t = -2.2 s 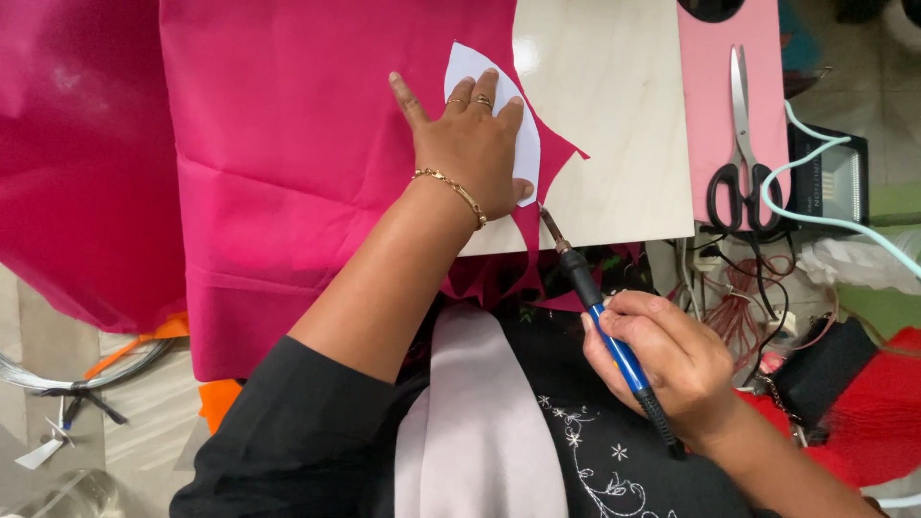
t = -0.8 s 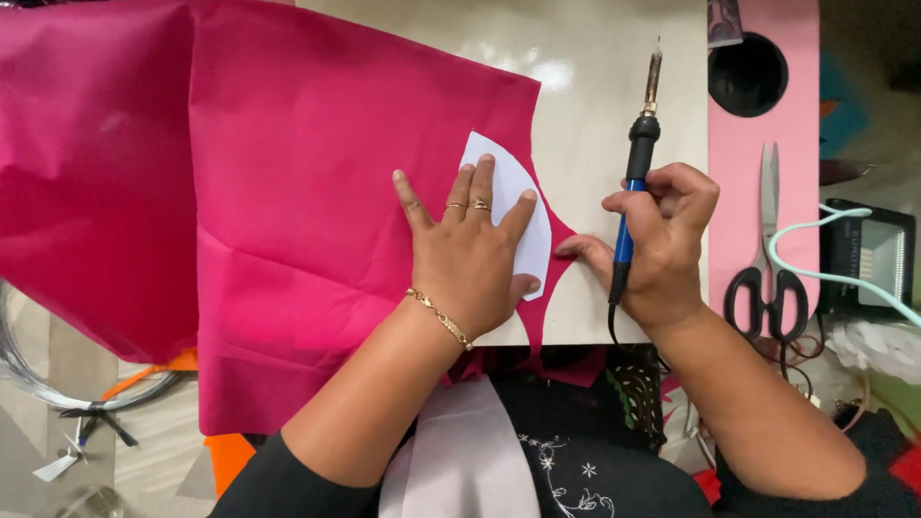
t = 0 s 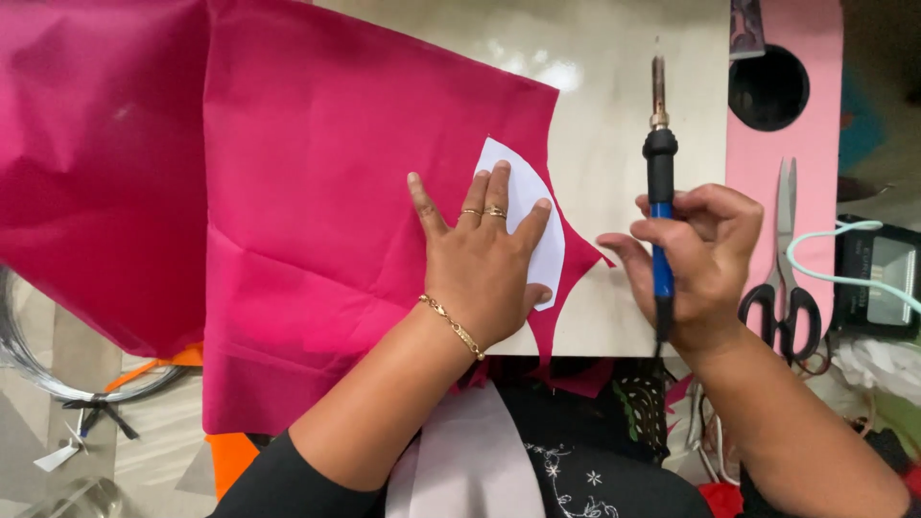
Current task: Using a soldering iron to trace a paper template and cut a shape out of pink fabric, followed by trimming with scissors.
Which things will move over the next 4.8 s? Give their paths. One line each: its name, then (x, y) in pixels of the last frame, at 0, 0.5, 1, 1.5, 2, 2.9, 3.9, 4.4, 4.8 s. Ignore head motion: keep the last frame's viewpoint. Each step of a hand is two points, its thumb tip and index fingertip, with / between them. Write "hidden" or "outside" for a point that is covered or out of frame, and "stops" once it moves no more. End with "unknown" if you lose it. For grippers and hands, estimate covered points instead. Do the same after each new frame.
blue and black soldering iron: (661, 206) (680, 194) (648, 188) (777, 305) (613, 363) (491, 314) (493, 294) (496, 303) (496, 310)
left hand: (550, 295)/(543, 201) (550, 296)/(520, 173) (550, 301)/(516, 167) (500, 209)/(509, 203) (468, 176)/(492, 188) (504, 166)/(524, 181) (517, 171)/(536, 178) (518, 175)/(540, 178) (509, 171)/(531, 177)
right hand: (601, 239)/(637, 230) (647, 204)/(688, 195) (625, 201)/(658, 188) (769, 330)/(746, 315) (630, 360)/(601, 360) (477, 302)/(508, 325) (476, 285)/(508, 305) (479, 295)/(515, 315) (480, 301)/(512, 321)

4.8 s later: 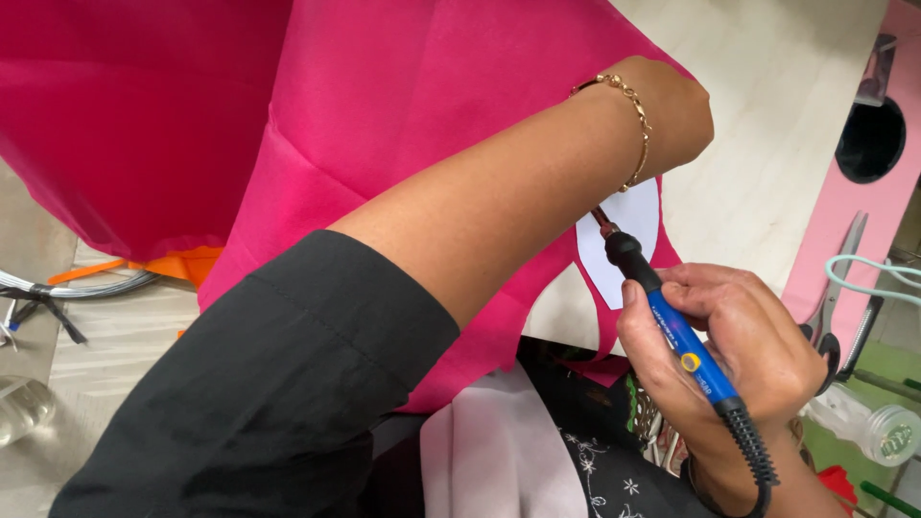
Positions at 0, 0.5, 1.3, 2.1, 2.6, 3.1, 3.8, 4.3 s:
blue and black soldering iron: (653, 294) (651, 304) (653, 318) (655, 337) (652, 343) (662, 349) (670, 359) (683, 367)
left hand: (620, 137)/(636, 149) (612, 151)/(638, 149) (610, 148)/(633, 151) (595, 151)/(619, 157) (597, 153)/(619, 157) (593, 158)/(619, 158) (600, 168)/(623, 169) (605, 174)/(625, 176)
right hand: (631, 278)/(676, 310) (632, 291)/(671, 319) (635, 304)/(676, 336) (634, 319)/(674, 348) (628, 327)/(671, 352) (639, 332)/(685, 370) (648, 343)/(689, 373) (653, 355)/(703, 380)

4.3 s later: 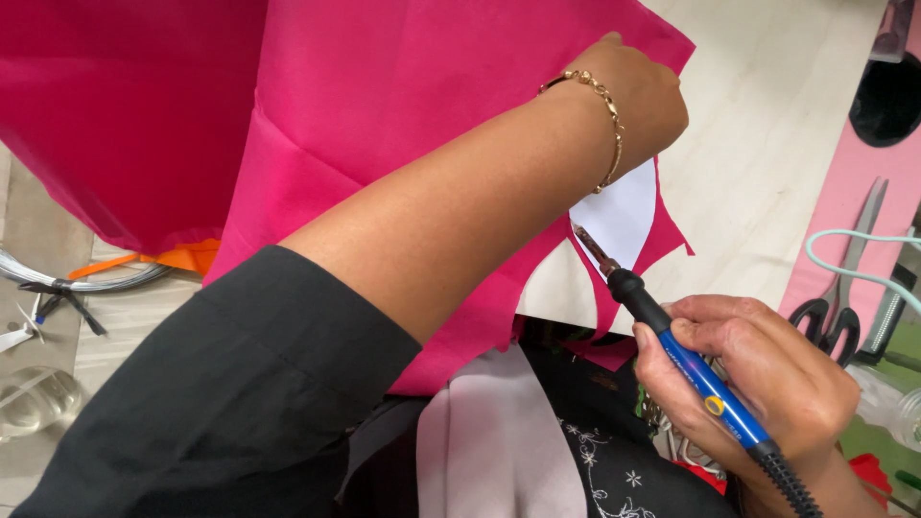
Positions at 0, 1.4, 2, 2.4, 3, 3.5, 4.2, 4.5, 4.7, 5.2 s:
blue and black soldering iron: (666, 332) (691, 346) (704, 346) (713, 350) (724, 359) (730, 366) (734, 372) stops
left hand: (596, 145)/(617, 147) (599, 175)/(611, 171) (601, 181)/(615, 172) (606, 188)/(615, 176) (610, 193)/(622, 168) (605, 196)/(623, 164) (606, 196)/(626, 159) (600, 187)/(609, 167) (598, 188)/(609, 163) (599, 202)/(605, 172)
right hand: (636, 321)/(687, 344) (660, 342)/(709, 351) (677, 339)/(723, 351) (684, 348)/(732, 358) (694, 357)/(742, 366) (701, 364)/(749, 373) (707, 365)/(751, 377) (710, 380)/(754, 382) (710, 380)/(760, 384) (708, 377)/(751, 379)

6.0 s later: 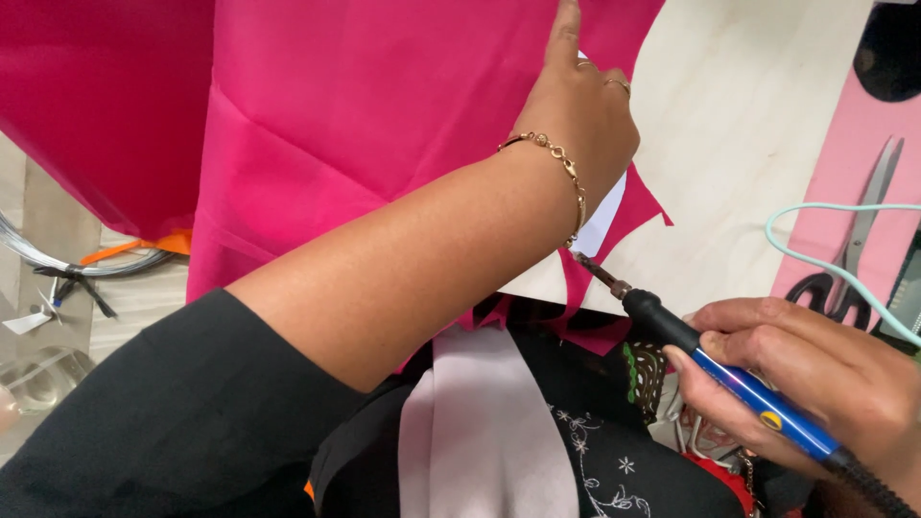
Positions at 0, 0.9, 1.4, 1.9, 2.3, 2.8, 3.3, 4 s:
blue and black soldering iron: (699, 351) (703, 356) (709, 364) (712, 369) (724, 362) (774, 311) (763, 290) (766, 283)
left hand: (571, 180)/(588, 134) (581, 177)/(579, 147) (585, 172)/(581, 140) (590, 174)/(589, 130) (590, 171)/(590, 127) (600, 167)/(593, 118) stops
right hand: (667, 366)/(713, 363) (671, 368)/(723, 367) (676, 384)/(731, 380) (683, 388)/(731, 383) (688, 370)/(747, 377) (757, 319)/(793, 317) (752, 302)/(772, 286) (749, 294)/(779, 284)

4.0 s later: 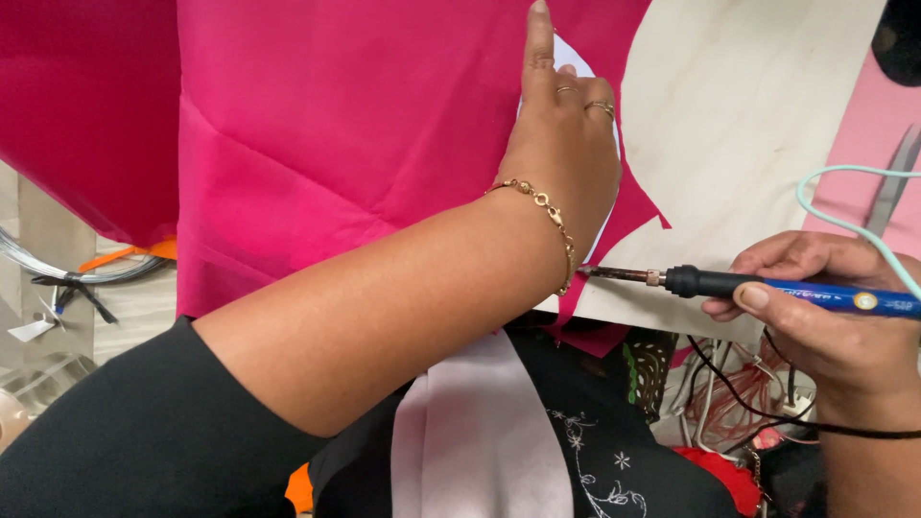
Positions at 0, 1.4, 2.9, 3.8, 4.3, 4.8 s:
blue and black soldering iron: (763, 288) (782, 286) (770, 51) outside outside outside
left hand: (592, 162)/(585, 113) (587, 156)/(584, 99) (657, 227)/(590, 130) (666, 247)/(583, 138) stops
right hand: (745, 300)/(776, 290) (772, 294)/(808, 275) (729, 49)/(762, 50) outside outside outside

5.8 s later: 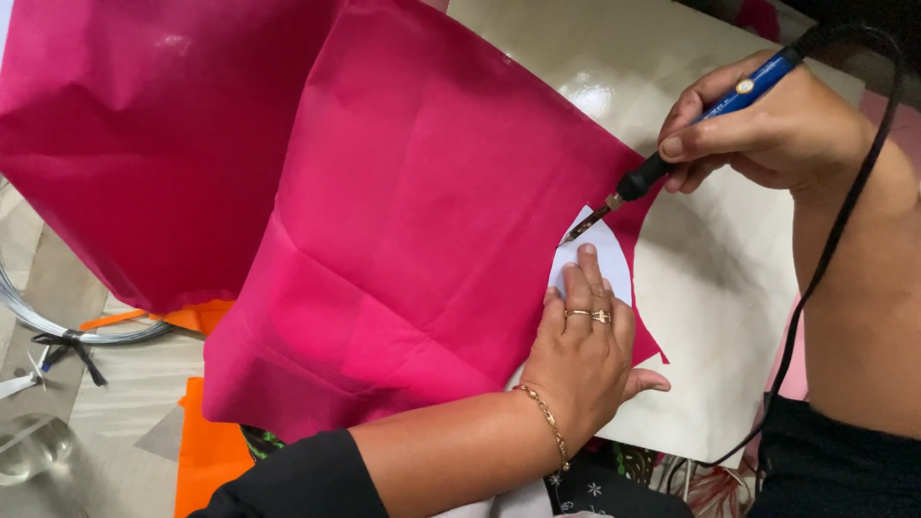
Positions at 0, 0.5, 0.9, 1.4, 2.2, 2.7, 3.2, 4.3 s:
blue and black soldering iron: (679, 148) (684, 143) (689, 139) (696, 133) (705, 125) (710, 120) (717, 116) (725, 105)
left hand: (671, 384)/(603, 289) (673, 379)/(601, 291) (671, 381)/(608, 261) (674, 376)/(608, 255) (676, 369)/(607, 246) (677, 367)/(608, 242) stops
right hand: (665, 154)/(669, 147) (668, 146)/(681, 140) (672, 142)/(681, 134) (681, 133)/(692, 128) (690, 122)/(700, 120) (697, 116)/(707, 110) (703, 112)/(713, 109) (712, 103)/(722, 101)

